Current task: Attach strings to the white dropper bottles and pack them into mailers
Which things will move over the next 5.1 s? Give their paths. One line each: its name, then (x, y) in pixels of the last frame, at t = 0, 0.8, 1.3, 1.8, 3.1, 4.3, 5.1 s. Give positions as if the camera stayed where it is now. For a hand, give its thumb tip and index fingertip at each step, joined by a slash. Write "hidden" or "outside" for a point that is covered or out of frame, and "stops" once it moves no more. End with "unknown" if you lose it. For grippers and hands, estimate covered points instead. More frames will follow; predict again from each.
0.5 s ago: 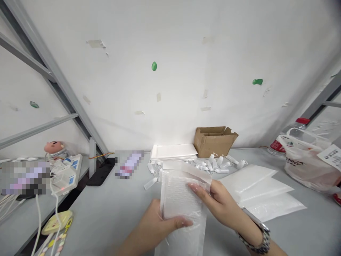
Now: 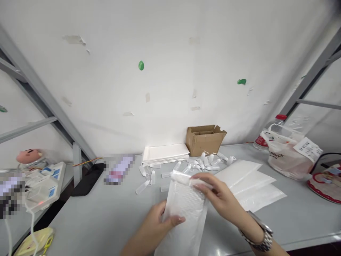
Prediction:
white bubble mailer: (184, 219) (247, 186) (259, 191) (248, 178) (242, 175) stops
white bubble mailer: (166, 152) (166, 152) (166, 152) (166, 152) (175, 162) (196, 227) (193, 228)
left hand: (182, 214)/(183, 205) (221, 170)/(225, 172) (234, 175)/(237, 177) (229, 177)/(231, 173) (159, 177)/(170, 166) (169, 205)/(166, 212) (146, 188)/(145, 186)
right hand: (198, 183)/(190, 175) (238, 201)/(220, 192) (254, 212)/(237, 198) (244, 202)/(226, 199) (239, 149)/(237, 149) (164, 182)/(162, 186) (158, 197)/(165, 206)

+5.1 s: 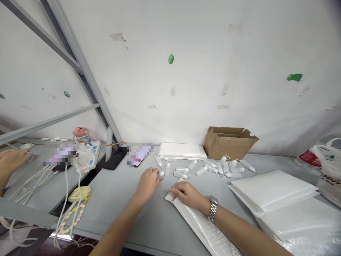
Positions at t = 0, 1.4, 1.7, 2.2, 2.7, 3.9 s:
white bubble mailer: (202, 228) (210, 229) (207, 225) (209, 227) (209, 231) (186, 214)
white dropper bottle: (180, 174) (180, 174) (178, 173) (180, 172) (178, 182) hidden
left hand: (160, 177)/(160, 175) (187, 192)/(191, 191) (186, 200)/(185, 192) (186, 201)/(182, 197) (187, 199)/(181, 200) (171, 178)/(173, 183)
right hand: (171, 188)/(176, 198) (193, 168)/(190, 166) (181, 171)/(181, 170) (179, 174)/(181, 173) (177, 175)/(174, 168) (178, 180)/(171, 174)

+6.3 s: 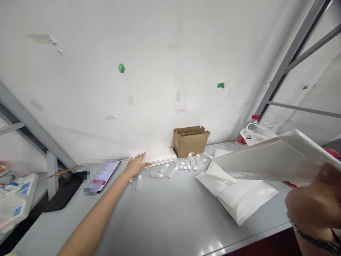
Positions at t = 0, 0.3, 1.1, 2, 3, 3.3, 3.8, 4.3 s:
white bubble mailer: hidden (228, 168) (221, 168) stops
white bubble mailer: (155, 154) (155, 154) (152, 223) (169, 225) (166, 224) (165, 223) (165, 225) (165, 227)
white dropper bottle: hidden hidden hidden (150, 182) (132, 190) (132, 199) hidden hidden
left hand: (149, 162)/(146, 153) (145, 159)/(147, 156) (145, 204)/(147, 208) outside/(186, 238) (132, 201)/(139, 200) stops

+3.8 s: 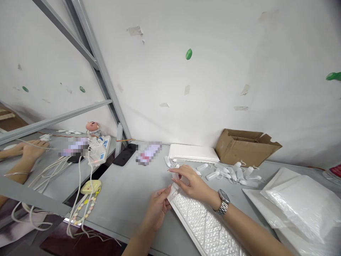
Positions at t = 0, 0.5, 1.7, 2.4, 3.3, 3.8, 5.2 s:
white bubble mailer: (204, 226) (202, 228) (202, 219) (203, 225) (203, 226) (202, 222) (205, 228)
white dropper bottle: hidden (192, 170) (190, 170) (174, 185) hidden hidden hidden
white dropper bottle: hidden hidden hidden hidden hidden (223, 163) (179, 180)
left hand: (174, 186)/(177, 190) (172, 185)/(176, 188) (170, 184)/(172, 182) (171, 185)/(175, 184) (170, 185)/(175, 186) (169, 185)/(170, 184) (171, 185)/(175, 184)
right hand: (174, 180)/(168, 172) (173, 182)/(167, 174) (192, 170)/(192, 171) (175, 182)/(171, 175) (172, 191)/(181, 195) (221, 157)/(221, 156) (182, 170)/(180, 175)

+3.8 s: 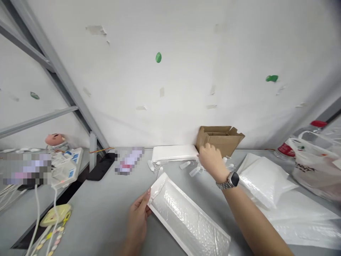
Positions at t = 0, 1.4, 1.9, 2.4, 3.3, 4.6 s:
white bubble mailer: (188, 219) (189, 224) (190, 224) (181, 214) (192, 229) (271, 182)
white dropper bottle: (201, 158) (161, 183) (156, 190) hidden hidden hidden
left hand: (152, 190)/(154, 189) (154, 190)/(159, 188) (153, 191)/(159, 190) (141, 190)/(144, 187) (187, 201)/(192, 190) (167, 151)/(171, 147)
right hand: (199, 153)/(200, 152) (163, 173)/(162, 178) (155, 192)/(162, 196) (170, 192)/(168, 172) (188, 242)/(183, 213) (313, 198)/(293, 175)

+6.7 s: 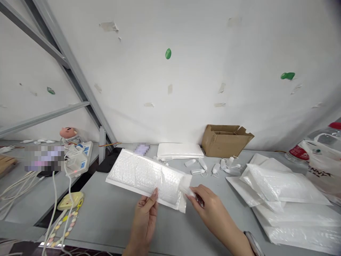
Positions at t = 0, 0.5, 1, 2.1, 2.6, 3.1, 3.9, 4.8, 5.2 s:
white bubble mailer: (149, 179) (156, 186) (146, 199) (152, 220) (160, 213) (154, 206) (155, 204) (156, 203) (161, 206)
white dropper bottle: (197, 171) (197, 171) (197, 171) (197, 171) (197, 171) (196, 173) (196, 164) hidden hidden
white dropper bottle: (203, 164) (203, 164) (203, 164) (203, 164) (203, 164) (203, 164) hidden (201, 163) (189, 175)
left hand: (155, 196)/(152, 190) (166, 196)/(161, 196) (167, 252)/(178, 225) (185, 215)/(184, 184) (176, 217)/(175, 181) (161, 203)/(167, 180) (170, 195)/(167, 177) (172, 195)/(169, 177) (176, 199)/(172, 178)
right hand: (191, 195)/(188, 196) (186, 199)/(183, 206) (188, 199)/(184, 198) (186, 200)/(184, 202) (197, 192)/(192, 192) (196, 177)/(188, 172) (196, 165)/(197, 158) (201, 166)/(202, 159) (192, 173)/(190, 167)

